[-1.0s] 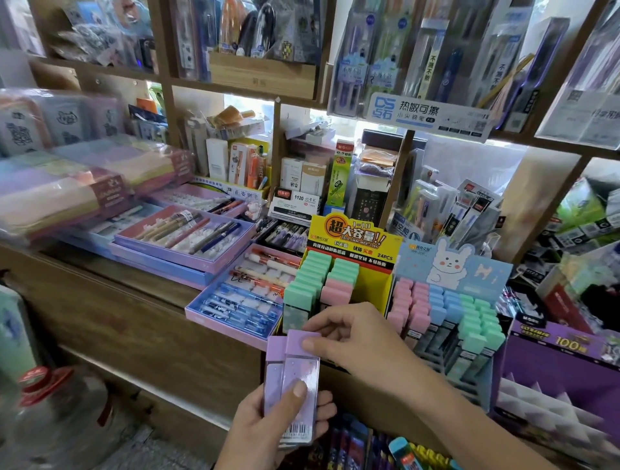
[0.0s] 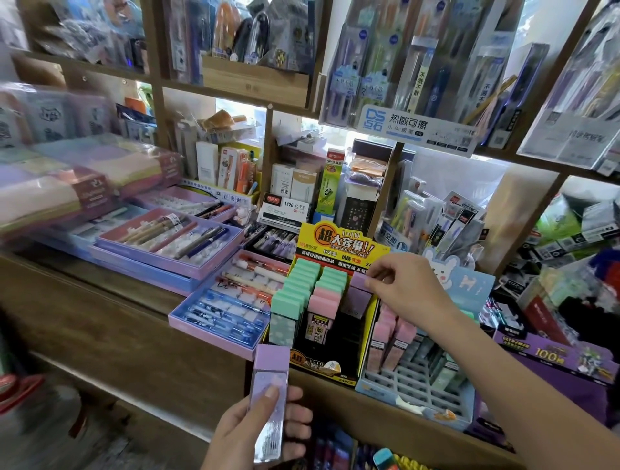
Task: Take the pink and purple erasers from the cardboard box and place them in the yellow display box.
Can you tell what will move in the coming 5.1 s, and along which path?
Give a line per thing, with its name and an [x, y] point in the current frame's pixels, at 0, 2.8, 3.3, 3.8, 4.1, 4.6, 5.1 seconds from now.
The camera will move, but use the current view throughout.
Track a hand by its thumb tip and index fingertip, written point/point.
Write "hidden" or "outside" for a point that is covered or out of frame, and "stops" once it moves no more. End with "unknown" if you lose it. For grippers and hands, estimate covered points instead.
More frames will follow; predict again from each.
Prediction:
purple eraser: [356, 296] hidden hidden hidden hidden hidden [364, 282]
purple eraser: [268, 402] hidden hidden hidden hidden hidden [358, 304]

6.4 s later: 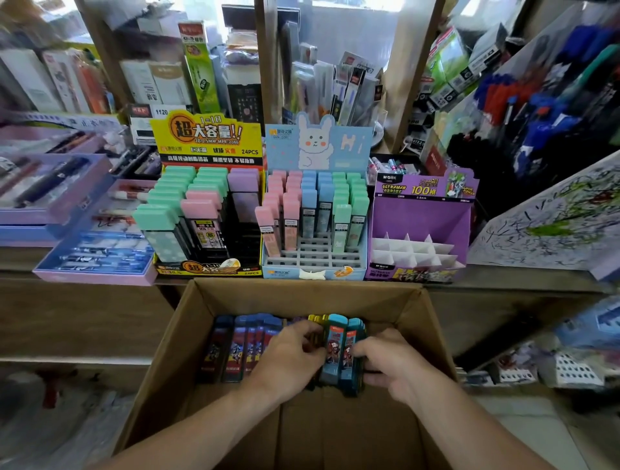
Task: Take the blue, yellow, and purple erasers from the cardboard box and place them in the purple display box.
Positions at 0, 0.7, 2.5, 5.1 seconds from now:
blue cartoon eraser: [334, 349] [338, 334] [345, 296] [389, 223]
blue cartoon eraser: [353, 355] [351, 344] [317, 301] [319, 300]
left hand: [331, 345]/[335, 326] [341, 353]/[332, 337] [328, 306]/[336, 307] unknown
right hand: [351, 355]/[357, 337] [349, 342]/[338, 328] [336, 297]/[342, 306] [320, 281]/[310, 292]

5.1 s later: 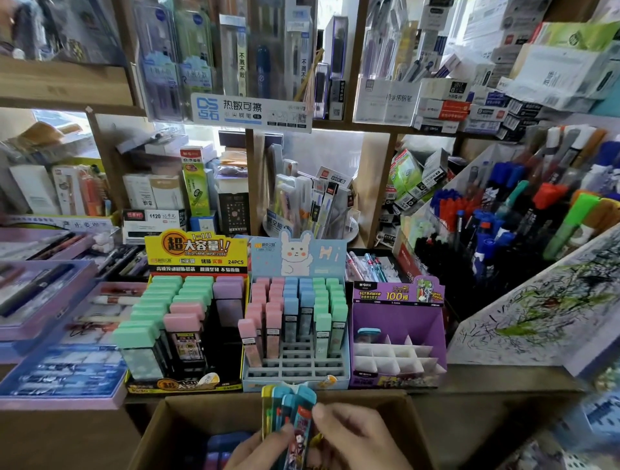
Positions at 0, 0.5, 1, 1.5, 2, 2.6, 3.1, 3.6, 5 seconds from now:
blue cartoon eraser: [301, 428] [305, 440] [332, 403] [388, 327] [365, 323] stops
blue cartoon eraser: hidden [287, 433] [279, 443] [281, 442] [282, 438] [289, 427] [301, 433] [306, 436] [385, 334]
blue cartoon eraser: hidden [275, 423] [266, 422] [269, 421] [270, 415] [274, 409] [284, 410] [286, 411] [284, 436]
yellow cartoon eraser: hidden [265, 420] [255, 417] [257, 416] [258, 413] [262, 408] [273, 404] [273, 404] [272, 397]
right hand: [302, 406]/[292, 414] [303, 435]/[307, 436] [341, 399]/[335, 396] [396, 328]/[392, 326] [369, 327]/[369, 334] [364, 326]/[373, 348] [377, 333]/[384, 331] [331, 381]/[333, 411] [393, 329]/[395, 331]

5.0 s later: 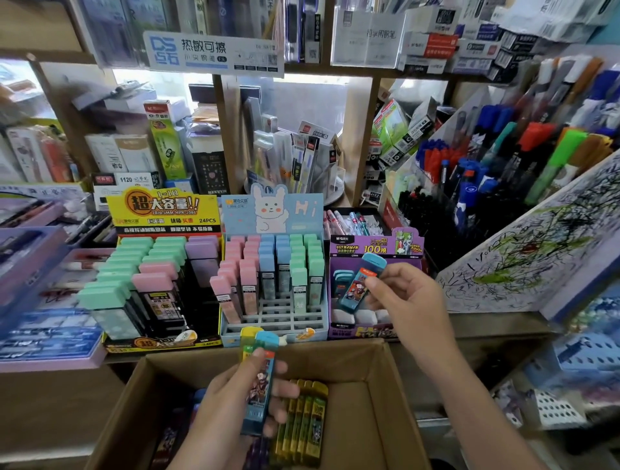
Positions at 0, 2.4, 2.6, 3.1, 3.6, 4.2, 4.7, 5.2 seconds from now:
blue cartoon eraser: [359, 284] [343, 281] stops
blue cartoon eraser: [260, 384] [289, 378] [289, 381] [353, 304] [363, 275] [344, 297] stops
yellow cartoon eraser: [248, 349] [252, 384] [249, 379] [249, 377] [250, 380] [253, 383] [259, 384] [275, 390]
left hand: [267, 351]/[288, 370] [269, 369]/[282, 374] [262, 368]/[276, 376] [256, 359]/[270, 368] [260, 360]/[275, 368] [262, 361]/[278, 369] [266, 370]/[276, 362] [289, 381]/[295, 378]
right hand: [370, 280]/[371, 282] [289, 358]/[291, 376] [290, 361]/[291, 378] [359, 309]/[351, 307] [370, 280]/[366, 284] [344, 292]/[350, 302] [344, 311]/[352, 301] [287, 366]/[283, 368]

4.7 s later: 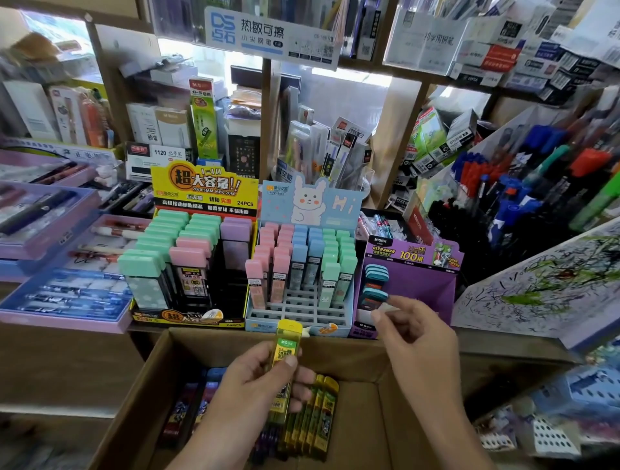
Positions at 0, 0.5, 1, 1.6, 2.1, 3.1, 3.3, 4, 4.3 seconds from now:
yellow cartoon eraser: [283, 372] [302, 380] [420, 314] [404, 278] [394, 283] [398, 287] stops
yellow cartoon eraser: [325, 418] [325, 418] [325, 418] [325, 418] [325, 418] [327, 424] [324, 423] [319, 424] [311, 425]
bunch of yellow erasers: [299, 420] [299, 420] [299, 420] [299, 420] [299, 420] [306, 427] [304, 428] [311, 433] [301, 431]
left hand: [292, 359]/[301, 353] [318, 373]/[321, 371] [288, 369]/[296, 368] [276, 373]/[282, 371] [281, 385]/[280, 382] [297, 413]/[290, 380] [295, 416]/[288, 384] [295, 415]/[296, 386] [289, 415]/[293, 399]
right hand: [375, 312]/[384, 303] [315, 358]/[312, 359] [437, 313]/[431, 306] [412, 278]/[410, 277] [396, 286]/[398, 298] [339, 403]/[328, 402] [333, 407]/[324, 402] [324, 418]/[314, 407] [320, 416]/[313, 405]

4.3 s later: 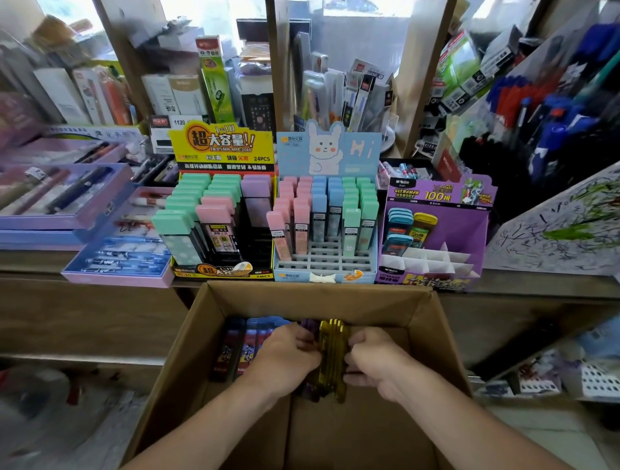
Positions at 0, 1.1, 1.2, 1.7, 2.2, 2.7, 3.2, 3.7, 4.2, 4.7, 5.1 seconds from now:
yellow cartoon eraser: [341, 360] [333, 352] [331, 349] [334, 333] [375, 319] [448, 226] [422, 219] stops
yellow cartoon eraser: [336, 359] [329, 353] [326, 350] [327, 335] [331, 343] [332, 337] [330, 337] [332, 336] [332, 335] [341, 333] [435, 264]
bunch of yellow erasers: [327, 359] [316, 355] [315, 352] [312, 329] [312, 329] [315, 324] [314, 325] [314, 325] [310, 326] [312, 326] [319, 336]
left hand: [322, 353]/[324, 340] [322, 351]/[321, 340] [321, 344]/[317, 334] [337, 331]/[323, 322] [335, 341]/[332, 332] [334, 338]/[335, 328] [334, 337]/[333, 326] [338, 342]/[335, 332] [337, 344]/[340, 335] [338, 340]/[341, 330] [334, 342]/[333, 337]
right hand: [351, 356]/[343, 346] [335, 355]/[321, 348] [331, 351]/[319, 343] [337, 334]/[324, 321] [379, 320]/[378, 318] [454, 234]/[456, 230] [426, 228]/[429, 228] [418, 240]/[429, 238] [377, 289]/[381, 294] [341, 327]/[346, 336] [434, 277]/[436, 271]

